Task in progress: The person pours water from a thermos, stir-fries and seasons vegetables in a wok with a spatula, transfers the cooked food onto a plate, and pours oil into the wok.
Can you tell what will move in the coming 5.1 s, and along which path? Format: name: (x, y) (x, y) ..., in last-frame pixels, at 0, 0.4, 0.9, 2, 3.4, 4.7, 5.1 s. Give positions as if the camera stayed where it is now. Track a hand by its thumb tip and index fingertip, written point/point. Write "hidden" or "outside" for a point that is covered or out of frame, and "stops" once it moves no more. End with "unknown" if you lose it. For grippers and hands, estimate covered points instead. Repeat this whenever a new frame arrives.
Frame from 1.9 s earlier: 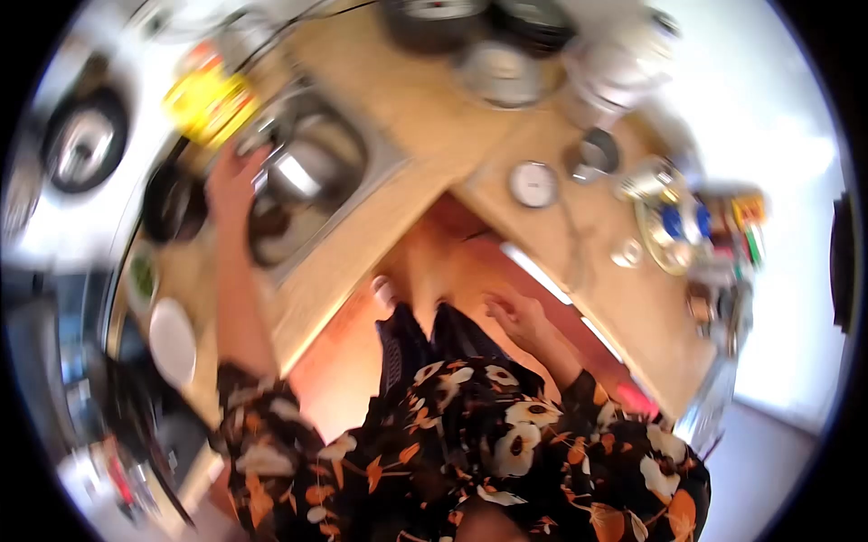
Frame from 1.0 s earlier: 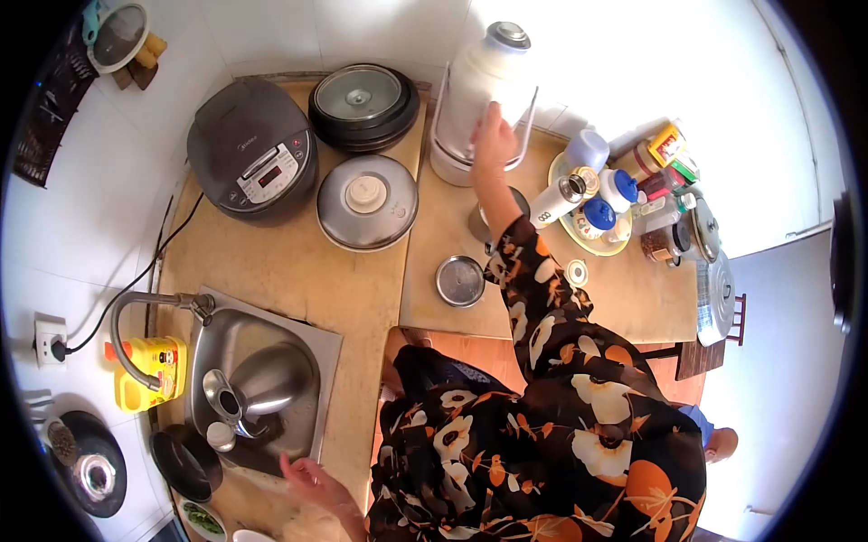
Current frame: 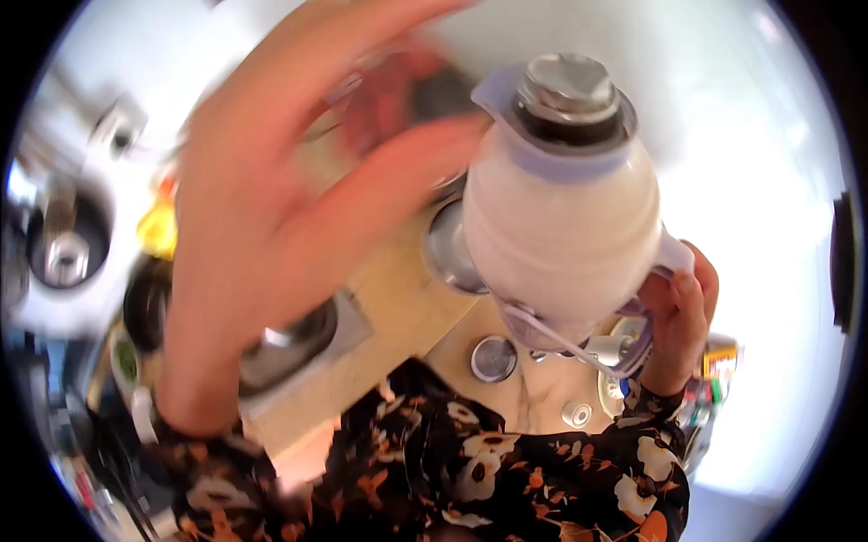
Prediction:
large white and lilac thermos: (563, 217) (360, 331) (300, 289) (304, 277) (356, 255) (369, 256) (379, 254)
metal-capped cork stopper: (567, 92) (249, 279) (192, 340) (230, 367) (247, 368) (263, 375) (265, 375)
left hand: (373, 129)/(395, 32) (256, 268)/(258, 212) (198, 350)/(194, 327) (236, 377)/(241, 361) (254, 378)/(260, 361) (269, 383)/(273, 366) (270, 384)/(275, 367)
right hand: (680, 272)/(650, 255) (473, 338)/(486, 325) (372, 276)/(390, 268) (369, 251)/(396, 235) (455, 246)/(450, 204) (450, 214)/(497, 194) (459, 212)/(510, 193)

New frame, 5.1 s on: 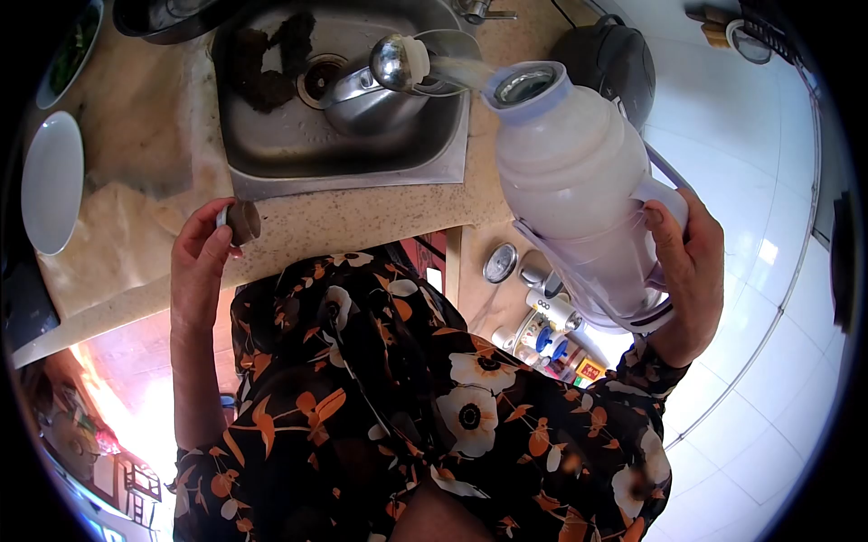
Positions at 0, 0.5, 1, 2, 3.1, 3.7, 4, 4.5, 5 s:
large white and lilac thermos: (580, 190) (590, 192) (597, 194) (602, 194) (605, 195) (604, 191) (605, 190) (605, 187) (597, 179)
right hand: (646, 211)/(656, 215) (649, 214)/(662, 214) (663, 215)/(666, 214) (677, 210)/(672, 208) (675, 209)/(678, 200) (683, 203)/(677, 194) (673, 202)/(677, 192) (672, 194)/(681, 182) (662, 179)/(665, 170)

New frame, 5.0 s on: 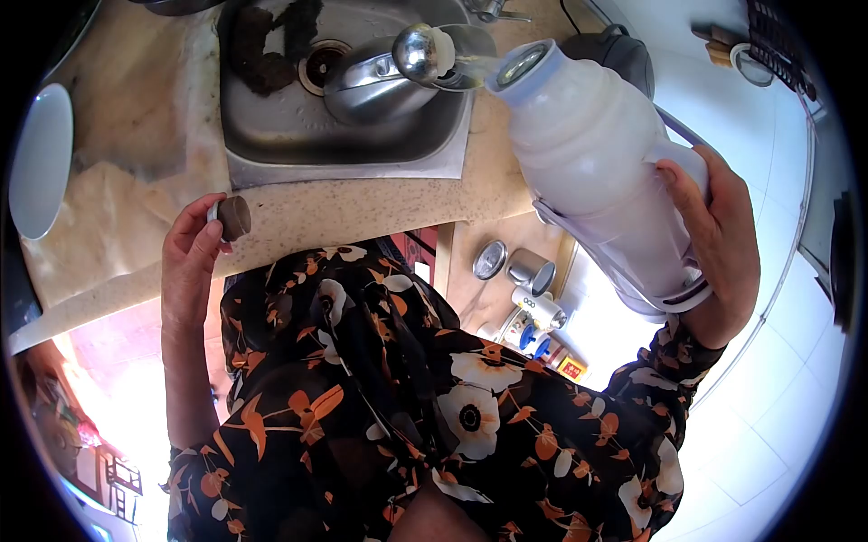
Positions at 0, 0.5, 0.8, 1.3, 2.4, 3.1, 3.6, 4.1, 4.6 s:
large white and lilac thermos: (601, 169) (599, 160) (594, 152) (591, 139) (595, 140) (570, 210) (546, 248) (650, 292) (607, 243)
metal-capped cork stopper: (231, 217) (229, 218) (228, 219) (227, 220) (300, 172) (504, 82) (670, 261) hidden hidden
right hand: (666, 171)/(666, 165) (649, 145)/(658, 148) (638, 131)/(651, 136) (615, 137)/(632, 113) (615, 138)/(632, 106) (650, 250)/(642, 251) (600, 325)/(597, 320) (676, 353)/(664, 346) (651, 279)/(642, 269)

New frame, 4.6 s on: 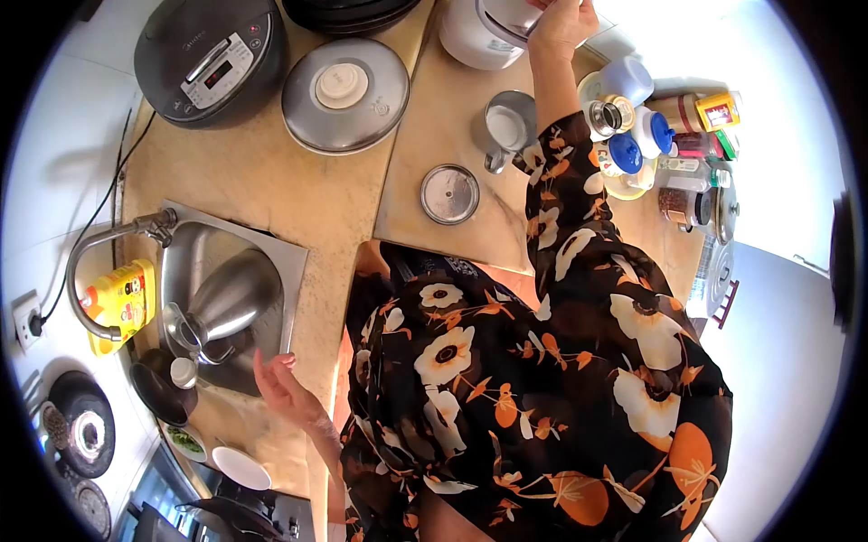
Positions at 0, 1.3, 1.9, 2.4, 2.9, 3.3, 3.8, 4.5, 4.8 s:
large white and lilac thermos: (488, 27) (473, 9) stops
round steel mug lid: (449, 194) (457, 181) (522, 221) (526, 205) stops
steel mug with handle: (510, 123) (510, 123) (510, 123) (491, 110) (497, 112) (499, 116) (509, 118) (509, 146) (517, 158)
left hand: (279, 364)/(262, 349) (423, 179)/(414, 172) (510, 198)/(517, 193) (507, 147)/(501, 149) (509, 144)/(514, 153) (500, 143)/(507, 152) (502, 146)/(512, 157) (501, 189)/(510, 191) (508, 208)/(517, 210)
right hand: outside (508, 192)/(495, 180) (549, 213)/(533, 212) (564, 213)/(549, 213) (635, 211)/(646, 207) (633, 210)/(645, 208) (631, 210)/(644, 207) (650, 218)/(660, 211) (611, 170)/(640, 145)

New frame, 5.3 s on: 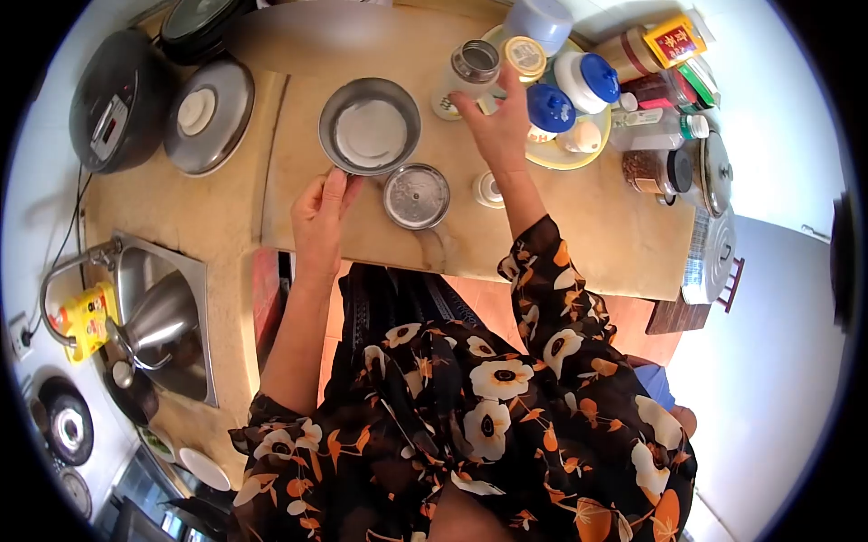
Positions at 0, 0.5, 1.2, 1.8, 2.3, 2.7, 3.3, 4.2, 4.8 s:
steel jug with hinged lid: (157, 322) (157, 322) (157, 322) (157, 322) (157, 322) (157, 322) (114, 333) outside outside
steel mug with handle: (369, 126) (389, 110) (391, 112) (383, 126) stops
small white insulated bottle: (465, 79) (467, 76) (464, 77) (451, 91) stops
left hand: (335, 173)/(351, 186) (362, 146)/(374, 161) (370, 149)/(384, 159) (329, 251)/(315, 232) (151, 396)/(146, 392) (132, 393)/(119, 387) (205, 400)/(198, 391) (241, 259)/(213, 218) (239, 261)/(215, 215)
right hand: (456, 99)/(507, 67) (446, 92)/(490, 60) (449, 96)/(490, 55) (401, 269)/(398, 253) (260, 346)/(257, 334) (161, 377)/(155, 357) (119, 365)/(129, 365) unknown

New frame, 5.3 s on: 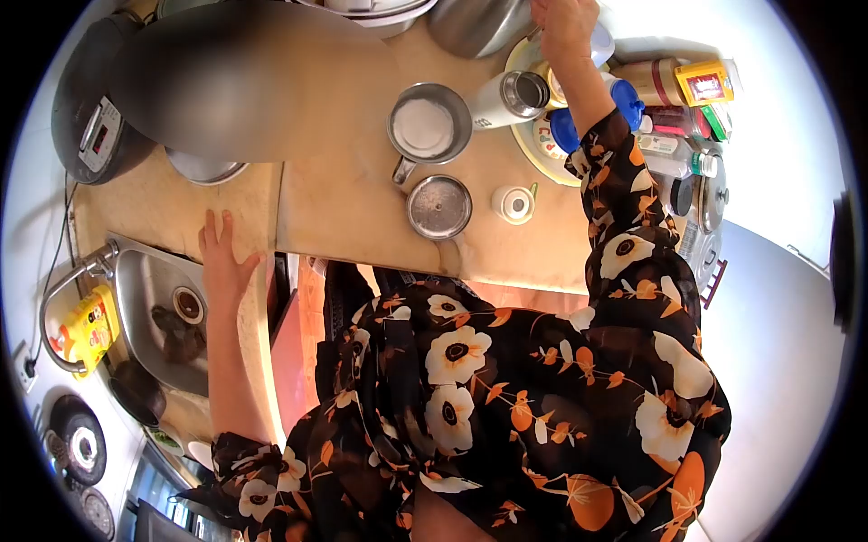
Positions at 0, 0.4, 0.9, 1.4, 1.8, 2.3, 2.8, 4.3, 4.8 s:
steel jug with hinged lid: (479, 23) (474, 26) (467, 30) (461, 34) stops
white bottle cap with green loop: (514, 203) (514, 203) (514, 203) (469, 237) (489, 262) (518, 212) (500, 187) stops
white inner bottle stopper: (517, 203) (517, 203) (517, 203) (489, 236) (522, 231) (557, 227) (568, 96) (523, 91) (515, 87)
left hand: (255, 257)/(228, 211) (254, 255)/(231, 210) (255, 254)/(232, 209) (355, 278)/(330, 221) (488, 278)/(512, 226) (520, 239)/(538, 195) (514, 207)/(510, 148) (511, 126)/(496, 73) (510, 122)/(493, 73)
right hand: outside (590, 55)/(600, 34) (510, 225)/(507, 187) (488, 235)/(476, 213) (512, 240)/(479, 238) (560, 242)/(564, 216) (574, 117)/(589, 68) (511, 114)/(515, 49) (520, 91)/(532, 56)

